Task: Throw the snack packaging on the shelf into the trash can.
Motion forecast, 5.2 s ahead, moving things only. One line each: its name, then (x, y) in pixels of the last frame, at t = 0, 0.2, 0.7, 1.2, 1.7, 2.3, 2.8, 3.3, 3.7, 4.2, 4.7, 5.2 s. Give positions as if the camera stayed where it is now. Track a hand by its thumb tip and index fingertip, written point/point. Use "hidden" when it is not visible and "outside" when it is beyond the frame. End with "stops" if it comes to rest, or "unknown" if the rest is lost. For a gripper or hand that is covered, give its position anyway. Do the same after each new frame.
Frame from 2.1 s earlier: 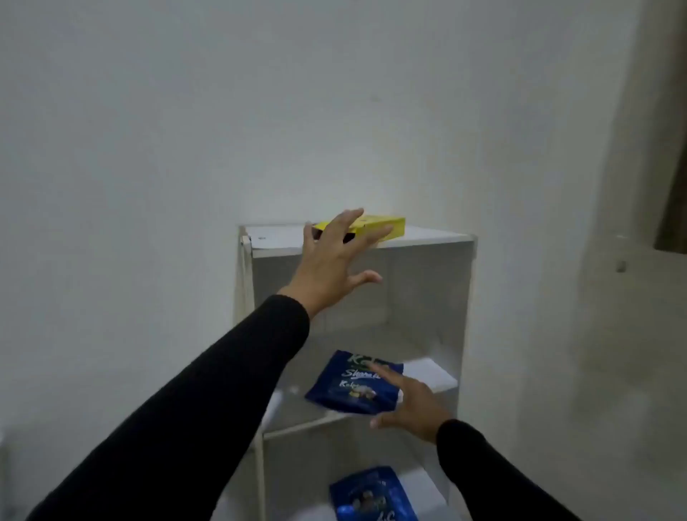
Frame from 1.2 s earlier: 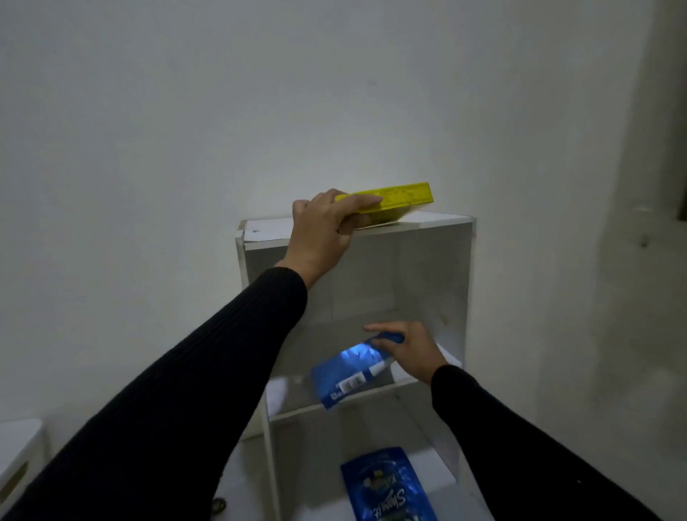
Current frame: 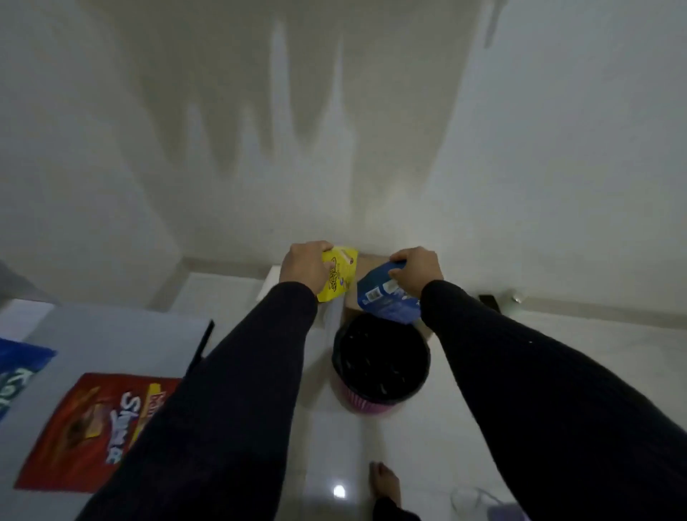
yellow snack box: (337, 273) (368, 311) (380, 345) (390, 372) (390, 372) (390, 372) (390, 372) (390, 372) (390, 372) (390, 372) (390, 372) hidden
blue Kalpa snack pouch: (386, 293) (404, 320) (390, 343) (371, 366) stops
blue Kalpa snack pouch: (17, 374) (17, 374) (17, 374) (17, 374) (17, 374) (17, 374) (17, 374) outside outside outside (258, 269) (369, 294)
red Beng-Beng snack pouch: (99, 430) (99, 430) (99, 430) (99, 430) (99, 430) (99, 430) (99, 430) (61, 423) outside (24, 427) (268, 306) (379, 317)
left hand: (332, 261)/(330, 247) (370, 295)/(368, 287) (384, 333)/(381, 336) (324, 265)/(315, 268) (7, 220)/outside outside (63, 441)/outside (2, 451)/outside outside outside (244, 290)/(241, 282) (368, 304)/(367, 301)
right hand: (393, 272)/(391, 263) (408, 292)/(408, 290) (403, 335)/(403, 331) (361, 261)/(359, 257) (152, 196)/(160, 190) outside outside outside outside outside (261, 254)/(249, 246) (376, 291)/(367, 288)

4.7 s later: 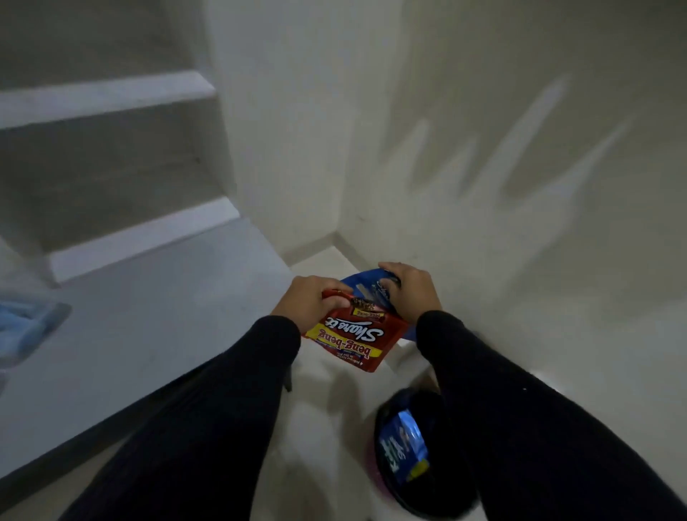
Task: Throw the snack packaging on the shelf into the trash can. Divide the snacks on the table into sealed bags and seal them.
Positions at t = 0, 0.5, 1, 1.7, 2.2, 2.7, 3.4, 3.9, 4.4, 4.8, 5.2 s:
blue Kalpa snack pouch: (374, 290) (460, 388) (450, 423) (499, 461) hidden hidden hidden hidden hidden hidden hidden
red Beng-Beng snack pouch: (355, 331) (452, 420) (460, 467) hidden hidden hidden hidden hidden hidden hidden hidden
left hand: (347, 301)/(351, 292) (451, 397)/(453, 393) (439, 416)/(428, 403) (395, 261)/(376, 258) outside outside outside outside outside outside outside
right hand: (384, 280)/(381, 266) (470, 391)/(463, 379) (459, 422)/(461, 417) (433, 265)/(436, 254) (87, 192)/(107, 166) outside outside outside outside outside outside

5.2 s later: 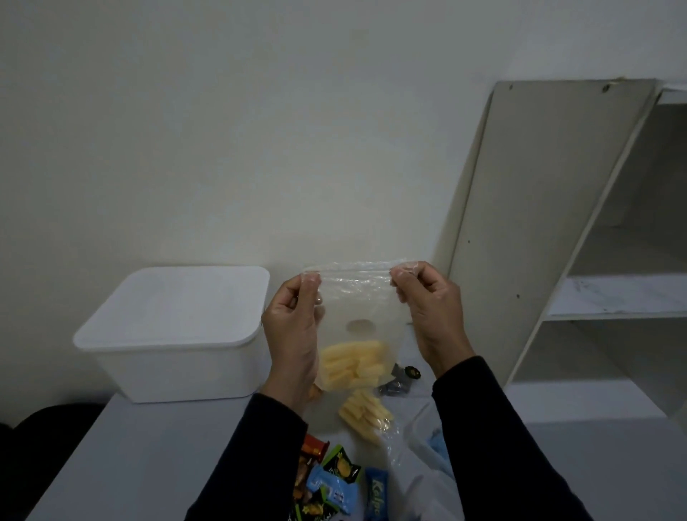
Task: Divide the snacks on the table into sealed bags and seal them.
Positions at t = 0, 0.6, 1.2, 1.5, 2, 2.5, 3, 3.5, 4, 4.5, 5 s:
zip bag of short yellow snack sticks: (356, 328) (359, 327) (369, 337) (373, 339) (366, 342) (372, 345) (372, 344) (355, 354) (338, 352) (340, 320) (340, 316)
left hand: (314, 275)/(319, 277) (318, 270)/(320, 269) (336, 281)/(337, 280) (350, 286)/(353, 284) (361, 290)/(364, 286) (367, 291)/(371, 289) (357, 276)/(366, 293) (348, 285)/(340, 272) (322, 285)/(325, 281) (324, 300)/(332, 281) (327, 301)/(333, 294)
right hand: (392, 270)/(393, 276) (392, 274)/(388, 272) (391, 282)/(391, 281) (388, 286)/(390, 286) (370, 290)/(371, 288) (370, 292)/(370, 291) (369, 297)/(370, 293) (369, 301)/(364, 278) (354, 312)/(347, 265) (358, 298)/(352, 287) (352, 300)/(348, 292)

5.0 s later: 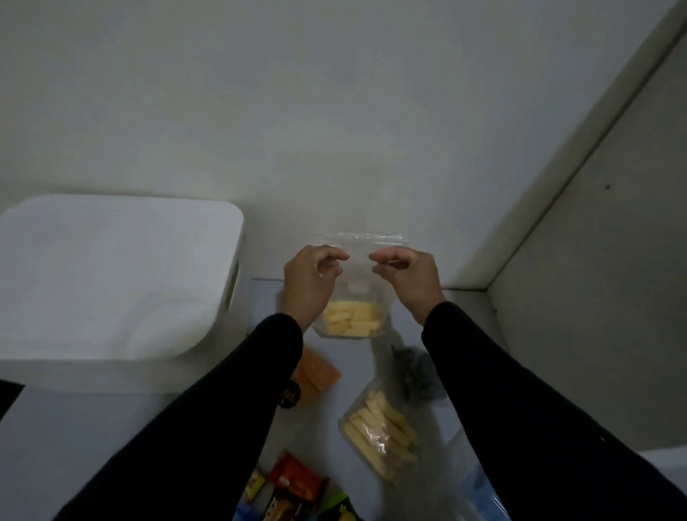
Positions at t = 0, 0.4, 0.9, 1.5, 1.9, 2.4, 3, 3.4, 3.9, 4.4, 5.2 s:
zip bag of short yellow snack sticks: (355, 290) (354, 279) (345, 277) stops
zip bag of orange snacks: (307, 379) (307, 379) (307, 379) (307, 379) (297, 383) (298, 379) (374, 406) (427, 438) (452, 472) outside outside
left hand: (336, 267)/(346, 257) (336, 259)/(342, 249) (324, 281)/(311, 286) (265, 405)/(267, 375) (260, 415)/(265, 386) (295, 375)/(296, 353) (331, 333)/(330, 347) (329, 320)/(341, 338) (343, 334)/(376, 375) (380, 366)/(416, 425) (500, 473)/(488, 433)
right hand: (375, 269)/(370, 256) (376, 259)/(366, 249) (396, 299)/(405, 292) (297, 418)/(295, 384) (274, 434)/(284, 390) (306, 386)/(316, 362) (448, 355)/(456, 387) (574, 344)/(598, 391) (604, 356)/(627, 427) (558, 416)/(576, 492) (551, 476)/outside

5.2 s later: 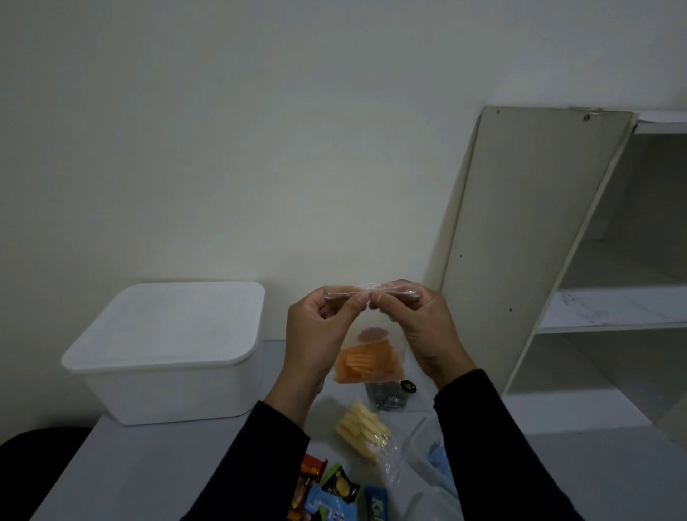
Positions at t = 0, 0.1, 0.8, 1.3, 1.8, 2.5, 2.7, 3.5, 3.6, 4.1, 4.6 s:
zip bag of orange snacks: (368, 338) (366, 338) (367, 337) (359, 345) (348, 326) (380, 319) (381, 323) (384, 339) stops
zip bag of dark snacks: (394, 394) (394, 394) (394, 394) (394, 394) (394, 394) (394, 394) (394, 394) (394, 394) (394, 394) (399, 393) (396, 371)
left hand: (361, 294)/(362, 293) (363, 292)/(361, 292) (358, 283)/(360, 291) (345, 298)/(362, 299) (333, 297)/(341, 288) (367, 312)/(374, 302) (369, 317)/(376, 308) (378, 331)/(377, 322) (386, 335)/(383, 327) (400, 388)/(405, 374) (389, 367)/(400, 358)
right hand: (372, 294)/(370, 299) (370, 295)/(369, 299) (363, 297)/(363, 290) (366, 300)/(363, 287) (358, 316)/(353, 305) (386, 314)/(381, 305) (387, 318)/(384, 309) (402, 334)/(407, 334) (404, 341)/(408, 341) (404, 390)/(408, 392) (404, 374)/(412, 358)

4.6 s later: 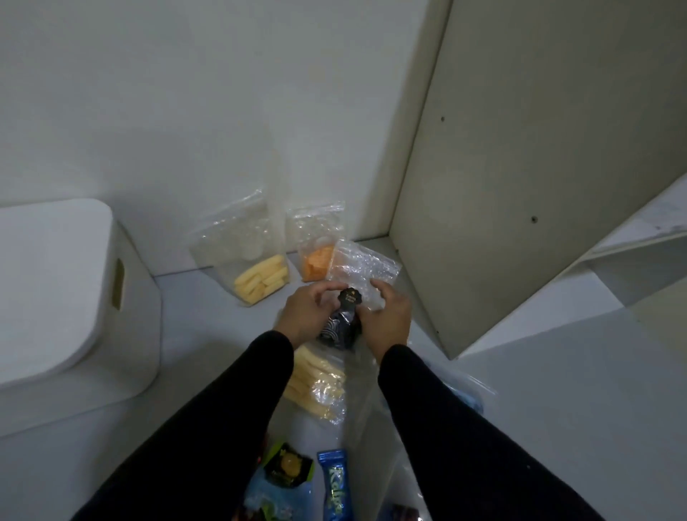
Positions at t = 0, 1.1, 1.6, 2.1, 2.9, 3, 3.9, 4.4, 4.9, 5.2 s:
zip bag of dark snacks: (348, 300) (195, 434) (223, 423) (219, 448) (247, 450) (261, 454) (241, 468) (251, 451) (226, 433) (223, 376)
left hand: (338, 300)/(352, 285) (54, 355)/(57, 358) (75, 344)/(80, 359) (84, 351)/(89, 373) (160, 367)/(165, 376) (183, 381)/(178, 372) (164, 361)/(147, 387) (169, 370)/(183, 408) (105, 357)/(129, 354) (166, 367)/(164, 352)
right hand: (358, 305)/(368, 280) (256, 325)/(246, 354) (279, 303)/(264, 345) (247, 337)/(235, 374) (228, 367)/(219, 387) (228, 364)/(220, 391) (208, 399)/(187, 315) (240, 354)/(222, 355) (238, 386)/(202, 412) (228, 350)/(208, 340)

